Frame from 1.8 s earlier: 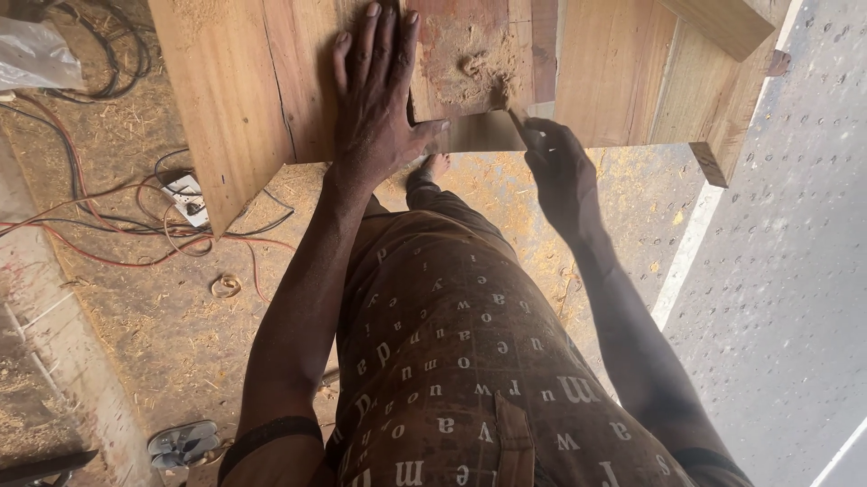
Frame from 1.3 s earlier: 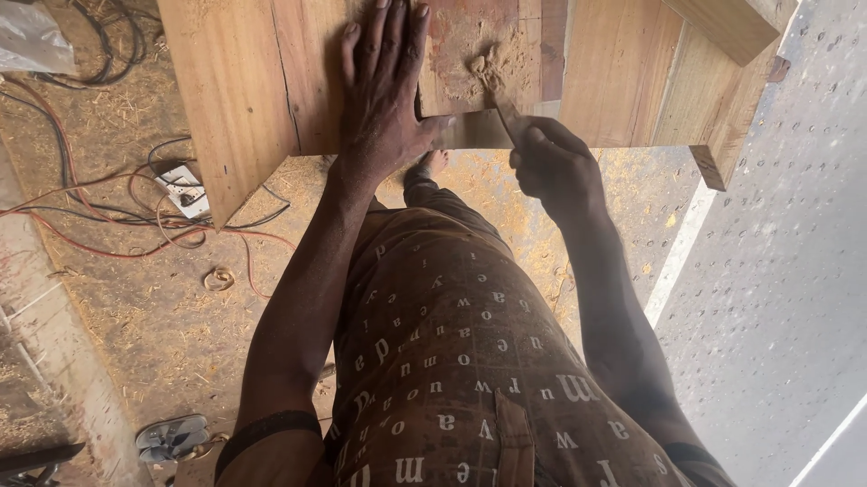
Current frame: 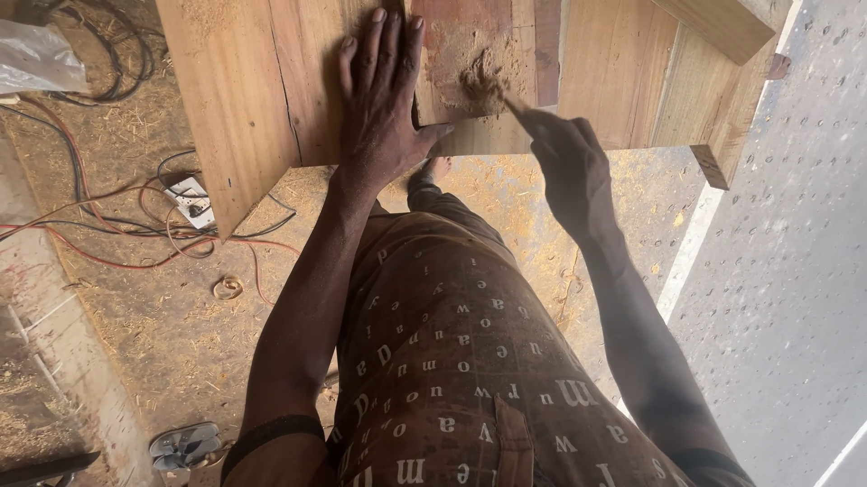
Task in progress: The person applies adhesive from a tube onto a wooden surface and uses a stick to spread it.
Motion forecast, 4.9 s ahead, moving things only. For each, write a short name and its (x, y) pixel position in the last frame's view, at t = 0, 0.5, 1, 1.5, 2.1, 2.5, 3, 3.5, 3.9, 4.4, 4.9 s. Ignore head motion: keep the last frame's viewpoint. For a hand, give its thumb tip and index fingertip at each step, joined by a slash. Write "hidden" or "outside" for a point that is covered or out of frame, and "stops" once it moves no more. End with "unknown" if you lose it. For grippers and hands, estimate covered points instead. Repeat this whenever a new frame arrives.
flat wooden mixing stick: (518, 112) (501, 108) (498, 95) (511, 88) (527, 74) (498, 106) (524, 77) (509, 82) (507, 90) (491, 116) (477, 136)
right hand: (531, 141)/(522, 114) (509, 143)/(509, 110) (518, 128)/(509, 92) (526, 128)/(519, 94) (540, 106)/(538, 79) (518, 129)/(509, 98) (536, 119)/(526, 85) (523, 115)/(519, 83) (527, 124)/(521, 93) (514, 139)/(514, 106) (488, 166)/(490, 132)

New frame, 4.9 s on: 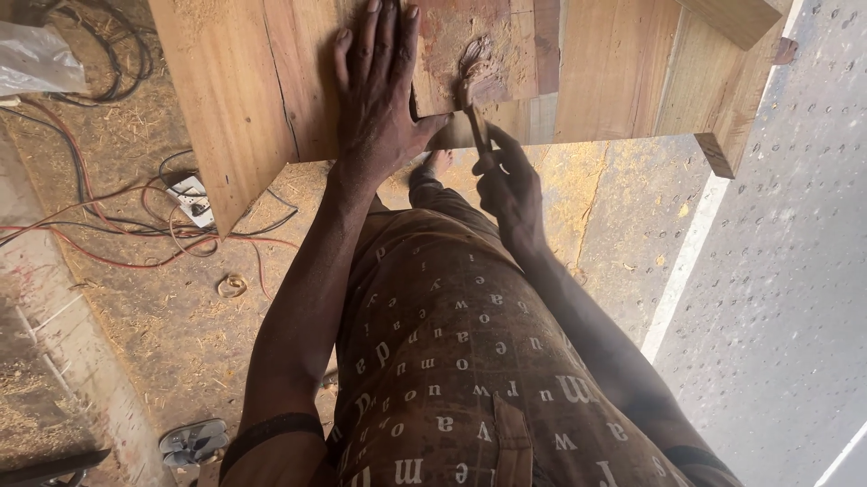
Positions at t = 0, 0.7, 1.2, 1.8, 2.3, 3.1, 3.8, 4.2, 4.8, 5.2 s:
flat wooden mixing stick: (477, 127) (517, 88) (493, 82) (503, 104) (510, 79) (524, 89) (493, 112) (483, 100) (505, 97) (534, 80)
right hand: (489, 157)/(490, 122) (524, 123)/(531, 87) (505, 125)/(508, 83) (522, 140)/(515, 99) (511, 119)/(511, 82) (525, 128)/(524, 92) (504, 151)/(508, 111) (501, 150)/(492, 110) (516, 140)/(518, 103) (544, 139)/(537, 100)

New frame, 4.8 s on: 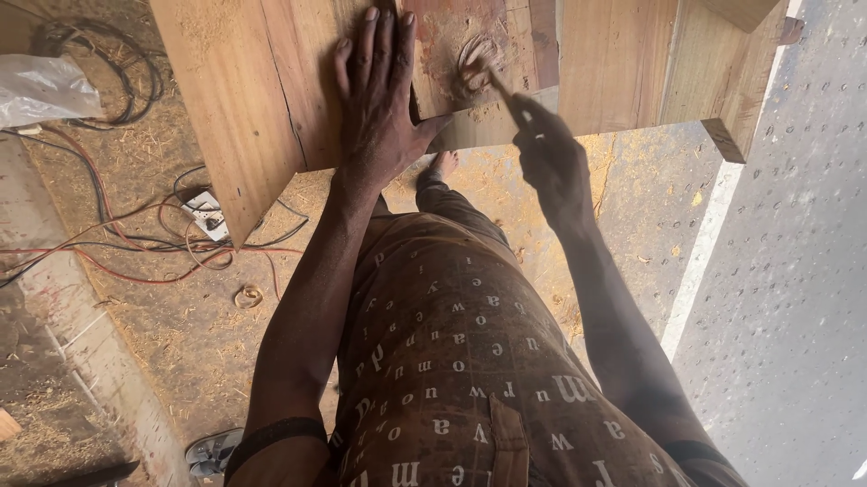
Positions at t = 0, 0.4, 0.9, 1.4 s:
flat wooden mixing stick: (504, 93) (532, 74) (496, 72) (491, 121)
right hand: (517, 135)/(517, 98) (545, 133)/(536, 94) (515, 120)/(512, 79) (510, 145)/(508, 110)

